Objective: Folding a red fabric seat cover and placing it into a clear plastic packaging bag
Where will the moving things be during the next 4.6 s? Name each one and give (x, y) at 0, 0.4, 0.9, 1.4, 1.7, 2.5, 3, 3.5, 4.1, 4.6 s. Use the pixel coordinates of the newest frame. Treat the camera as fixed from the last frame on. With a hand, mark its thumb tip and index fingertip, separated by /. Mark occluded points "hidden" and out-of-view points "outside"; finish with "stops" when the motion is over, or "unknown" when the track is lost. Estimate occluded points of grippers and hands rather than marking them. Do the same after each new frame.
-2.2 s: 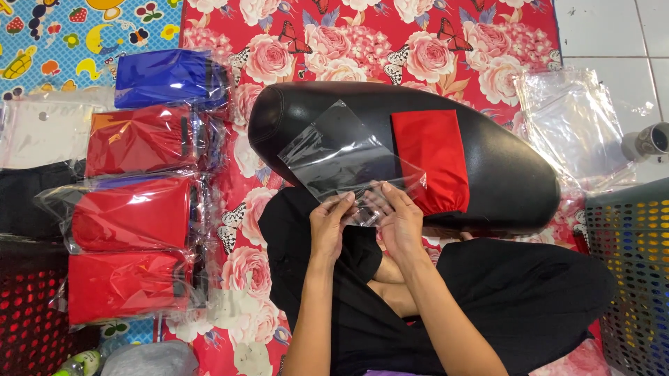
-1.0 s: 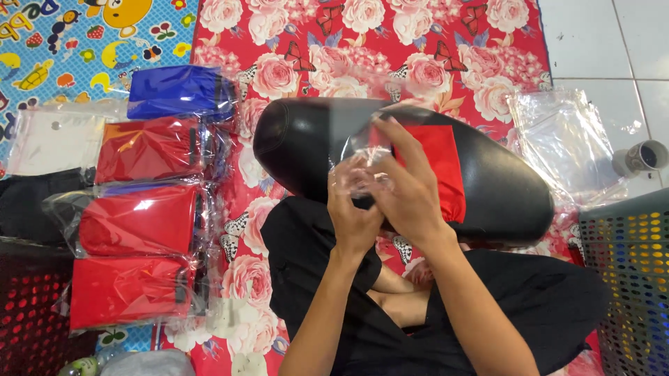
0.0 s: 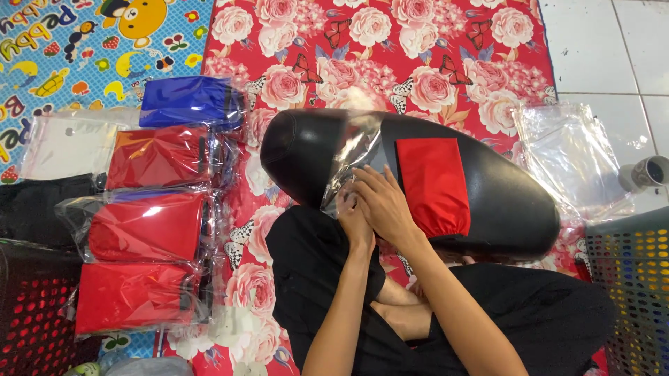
clear plastic bag: (353, 159) (378, 157) (364, 155) (361, 158) (355, 159) (355, 156) (360, 154) (359, 157) (360, 159) (365, 164)
left hand: (358, 194)/(356, 188) (371, 191)/(361, 183) (365, 190)/(353, 182) (374, 194)/(365, 186) (367, 192)/(355, 179) (376, 181)/(368, 173) (379, 180)/(379, 176) (377, 178)/(376, 175) (375, 186)/(374, 182) (382, 201)/(385, 214)
right hand: (358, 195)/(350, 186) (358, 183)/(359, 149) (337, 140)/(346, 132) (328, 137)/(339, 119) (353, 138)/(374, 122) (379, 134)/(378, 113) (370, 145)/(375, 125) (396, 209)/(384, 193) (407, 189)/(404, 186) (418, 189)/(413, 187)

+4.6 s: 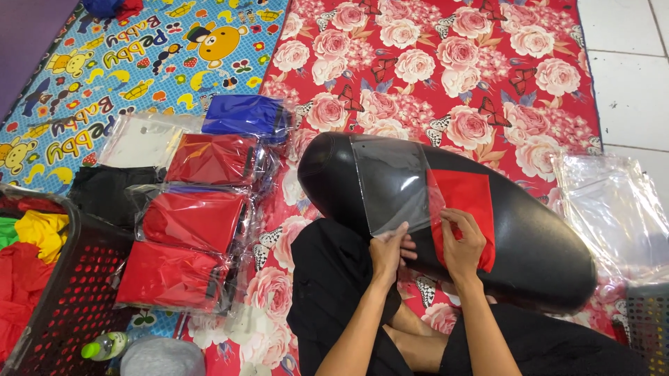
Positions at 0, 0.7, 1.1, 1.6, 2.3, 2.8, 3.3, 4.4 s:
folded red fabric seat cover: (462, 217) (462, 217) (463, 216) (473, 223) (483, 255) (493, 300) (492, 288) (447, 282)
left hand: (408, 224)/(410, 238) (432, 254)/(430, 248) (460, 248)/(436, 250) (469, 242)/(449, 248) (484, 279)/(479, 279) (446, 262)/(454, 271) (420, 237)/(416, 229) (432, 215)/(422, 217)
right hand: (444, 217)/(440, 213) (443, 231)/(434, 219) (485, 256)/(510, 259) (478, 255)/(489, 256) (488, 287)/(492, 283) (520, 330)/(531, 326) (521, 325)/(525, 314) (472, 311)/(471, 299)

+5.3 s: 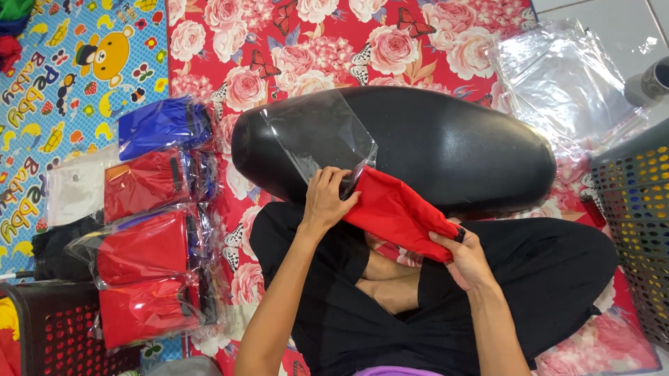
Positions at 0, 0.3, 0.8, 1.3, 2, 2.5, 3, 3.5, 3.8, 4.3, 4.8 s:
clear plastic bag: (320, 136) (319, 135) (319, 134) (334, 132) (331, 133) (322, 135) (325, 138) (337, 153) (332, 148) (331, 149) (327, 158)
folded red fabric seat cover: (399, 214) (398, 213) (395, 215) (390, 216) (398, 197) (403, 190) (404, 190) (400, 193) (392, 194) (393, 193) (380, 193)
left hand: (355, 194)/(348, 174) (345, 181)/(343, 180) (339, 170)/(341, 167) (347, 175)/(352, 161) (341, 175)/(353, 163) (335, 179)/(355, 166) (340, 186)/(371, 171) (361, 198)/(392, 185) (358, 205)/(375, 188) (354, 201)/(347, 196) (351, 210)/(353, 208)
right hand: (429, 233)/(432, 225) (427, 232)/(430, 225) (424, 235)/(426, 226) (424, 237)/(430, 227) (426, 219)/(431, 209) (426, 213)/(432, 203) (424, 213)/(430, 204) (423, 216)/(428, 205) (413, 217)/(421, 210) (412, 219)/(422, 208) (399, 214)/(407, 203)

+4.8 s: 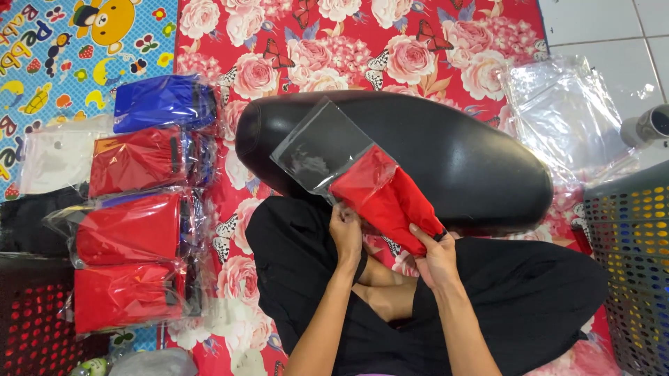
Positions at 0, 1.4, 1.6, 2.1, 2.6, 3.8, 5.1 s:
clear plastic bag: (334, 157) (344, 171) (344, 171) (345, 175) (345, 173) (366, 175) (404, 171)
folded red fabric seat cover: (388, 198) (391, 212) (390, 211) (390, 212) (388, 210) (376, 184) (404, 168)
left hand: (351, 212)/(353, 210) (378, 207)/(370, 212) (357, 214)/(351, 218) (390, 221)/(390, 217) (388, 205)/(397, 189) (429, 202)/(434, 184) (443, 229)/(434, 209)
right hand: (405, 221)/(413, 211) (416, 233)/(415, 230) (415, 229)/(410, 230) (418, 231)/(417, 229) (415, 229)/(416, 226) (405, 209)/(400, 206) (437, 198)/(431, 207)

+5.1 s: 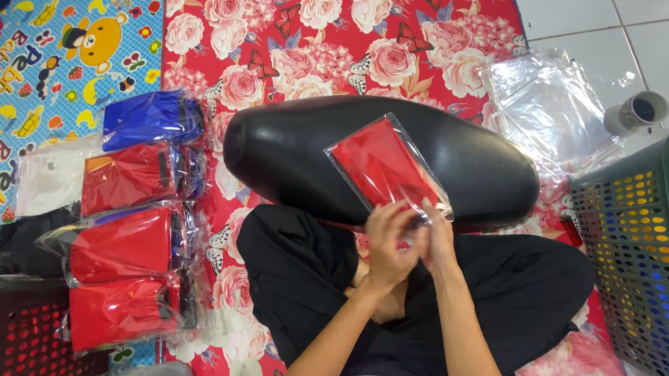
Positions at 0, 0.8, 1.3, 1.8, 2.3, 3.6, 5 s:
clear plastic bag: (387, 173) (392, 177) (387, 174) (384, 171) (368, 174) stops
folded red fabric seat cover: (387, 170) (387, 171) (383, 169) (382, 165) (368, 168) stops
left hand: (426, 229)/(416, 209) (409, 215)/(400, 216) (412, 211)/(399, 207) (395, 204)/(385, 192) (366, 218)/(362, 220) (346, 223)/(326, 212) (390, 207)/(397, 194)
right hand: (422, 198)/(418, 207) (424, 190)/(426, 196) (421, 206)/(425, 211) (411, 205)/(416, 204) (393, 213)/(399, 213) (393, 217)/(395, 217) (348, 189)/(341, 166)

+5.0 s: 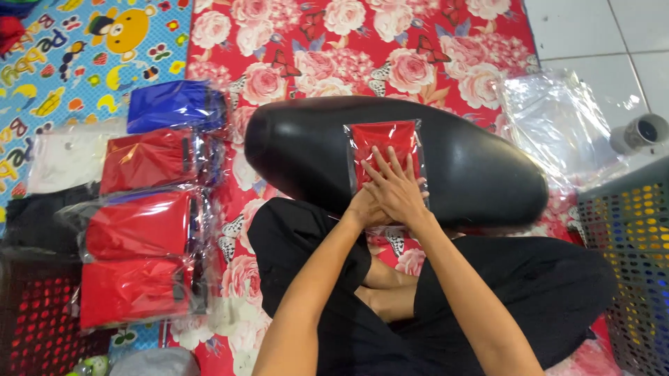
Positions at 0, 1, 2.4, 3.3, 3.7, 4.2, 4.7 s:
clear plastic bag: (386, 171) (387, 173) (389, 176) (356, 170) (349, 170) (280, 172) (141, 184)
folded red fabric seat cover: (386, 167) (386, 169) (388, 171) (359, 166) (353, 165) (285, 170) (147, 181)
left hand: (404, 205)/(411, 193) (422, 210)/(416, 200) (391, 211)/(375, 211) (347, 203)/(323, 197) (336, 198)/(333, 196) (258, 183)/(249, 187) (129, 209)/(118, 203)
right hand: (364, 185)/(360, 162) (355, 161)/(362, 133) (440, 196)/(444, 194) (444, 195)/(451, 194) stops

